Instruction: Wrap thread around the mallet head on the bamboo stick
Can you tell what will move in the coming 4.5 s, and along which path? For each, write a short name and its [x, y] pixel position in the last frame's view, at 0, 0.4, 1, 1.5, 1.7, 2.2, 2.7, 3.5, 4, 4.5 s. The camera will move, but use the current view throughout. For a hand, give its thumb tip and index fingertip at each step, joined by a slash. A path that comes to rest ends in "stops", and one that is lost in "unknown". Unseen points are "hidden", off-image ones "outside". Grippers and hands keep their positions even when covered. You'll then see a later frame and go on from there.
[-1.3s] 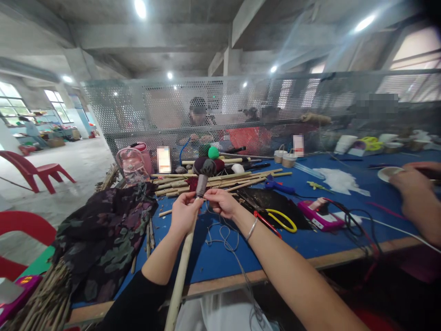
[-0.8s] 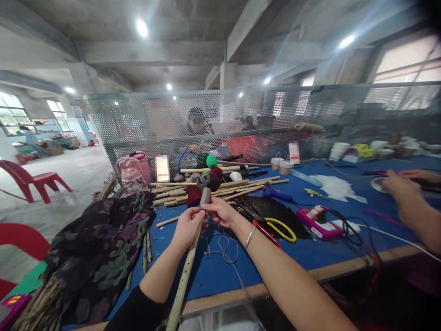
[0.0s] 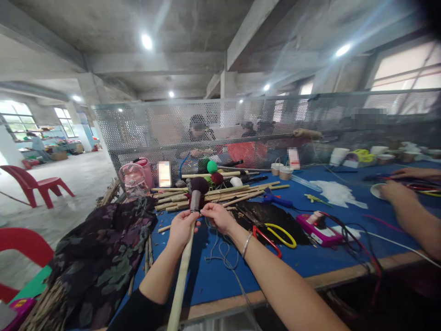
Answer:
bamboo stick with thread-wrapped mallet head: [187, 253] [197, 251] [190, 255] [189, 256] [194, 256] [187, 257] [188, 258] [187, 262] [192, 256] [190, 260]
grey thread: [222, 251] [224, 254] [223, 251] [222, 253] [223, 252] [227, 253] [229, 256] stops
left hand: [200, 212]/[198, 213] [201, 214]/[207, 219] [203, 214]/[196, 213] [201, 212]/[202, 217] [205, 218]/[206, 220] [201, 215]/[194, 213] [200, 211]/[203, 214] [200, 215]/[194, 214] [200, 213]/[206, 219] [204, 216]/[199, 212]

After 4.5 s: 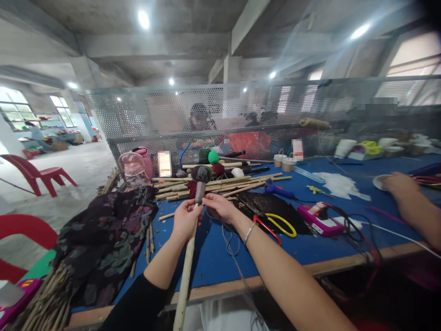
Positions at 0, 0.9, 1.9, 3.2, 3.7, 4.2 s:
bamboo stick with thread-wrapped mallet head: [189, 247] [189, 250] [191, 246] [175, 244] [180, 231] [180, 225]
grey thread: [230, 243] [230, 243] [229, 242] [232, 251] [222, 227] [218, 207]
left hand: [204, 206]/[199, 201] [207, 207]/[202, 204] [199, 198]/[202, 204] [181, 194]/[183, 199] stops
right hand: [201, 200]/[204, 203] [202, 203]/[205, 205] [203, 197]/[206, 199] [284, 316]/[280, 316] [200, 174]/[203, 177] [191, 153]/[191, 157]

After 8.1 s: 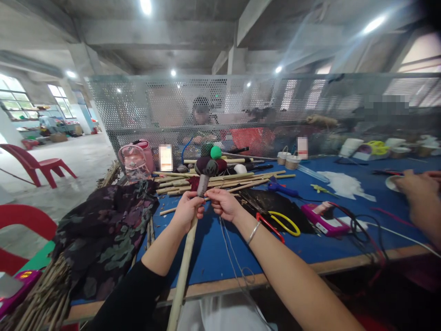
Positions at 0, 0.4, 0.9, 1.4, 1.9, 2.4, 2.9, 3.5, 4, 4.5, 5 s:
left hand: [206, 200]/[199, 194] [205, 199]/[203, 196] [213, 205]/[203, 200] [205, 196]/[201, 198] [207, 197]/[211, 201] [206, 197]/[200, 194] [206, 194]/[204, 198] [212, 205]/[204, 203] [208, 199]/[200, 199] [207, 197]/[206, 202] [209, 200]/[203, 200]

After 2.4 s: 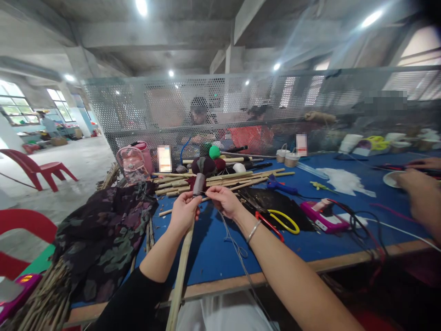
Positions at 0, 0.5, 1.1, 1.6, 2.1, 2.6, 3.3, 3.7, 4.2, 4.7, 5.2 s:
bamboo stick with thread-wrapped mallet head: [186, 243] [188, 241] [187, 246] [188, 246] [191, 245] [192, 245] [197, 247] [193, 248] [191, 247] [191, 246] [185, 251]
grey thread: [234, 244] [235, 245] [235, 246] [234, 244] [233, 245] [233, 242] [230, 236] [230, 236] [229, 234] stops
left hand: [203, 197]/[197, 195] [203, 194]/[202, 198] [209, 205]/[202, 203] [205, 199]/[198, 199] [205, 197]/[204, 202] [206, 200]/[201, 200] [204, 199]/[208, 205] [207, 202]/[202, 201] [209, 201]/[207, 201] [209, 200]/[203, 199] [202, 196]/[206, 206]
right hand: [206, 193]/[209, 195] [205, 193]/[208, 195] [202, 198]/[206, 201] [204, 195]/[209, 197] [204, 194]/[205, 196] [204, 196]/[205, 197] [205, 196]/[206, 197] [203, 196]/[206, 199] [205, 196]/[210, 199] [205, 193]/[204, 195] [202, 203]/[203, 204]

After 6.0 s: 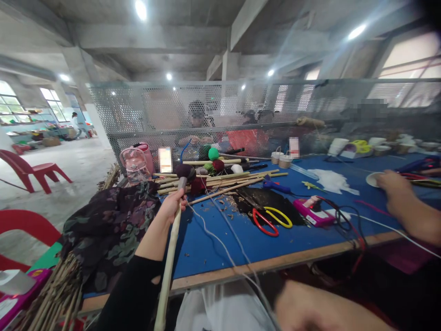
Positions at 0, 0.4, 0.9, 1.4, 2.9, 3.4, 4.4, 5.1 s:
bamboo stick with thread-wrapped mallet head: [172, 246] [176, 237] [178, 228] [179, 230] [187, 236] [188, 231] [195, 238] [193, 236]
grey thread: [229, 248] [217, 225] [212, 212] [215, 206] [222, 242] [221, 241] [224, 244] [225, 243]
left hand: [186, 188]/[186, 191] [185, 187]/[185, 192] [181, 185]/[180, 191] [180, 184]/[179, 191] [207, 192]/[203, 200] [205, 191]/[205, 194] [197, 187]/[206, 200] [208, 194]/[203, 193]
right hand: outside [222, 188]/[227, 196] [193, 162]/[195, 165] [199, 123]/[200, 126] unknown

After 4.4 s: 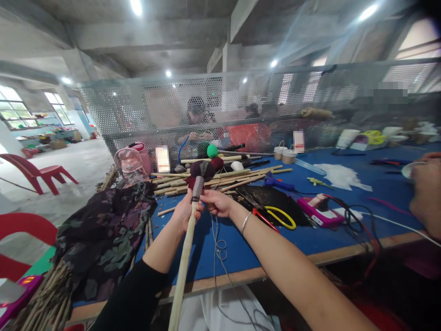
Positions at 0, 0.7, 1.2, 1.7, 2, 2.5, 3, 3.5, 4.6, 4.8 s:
left hand: [191, 187]/[201, 202] [202, 195]/[197, 194] [200, 194]/[195, 194] [202, 195]/[196, 194] [201, 193]/[196, 195] [200, 191]/[200, 195] [208, 199]/[201, 196] [202, 197]/[196, 193] stops
right hand: [199, 197]/[198, 197] [203, 190]/[207, 193] [203, 191]/[206, 193] [208, 187]/[204, 189] [206, 188]/[204, 189] [204, 188]/[206, 190] [201, 192]/[204, 194] [203, 192]/[208, 193] stops

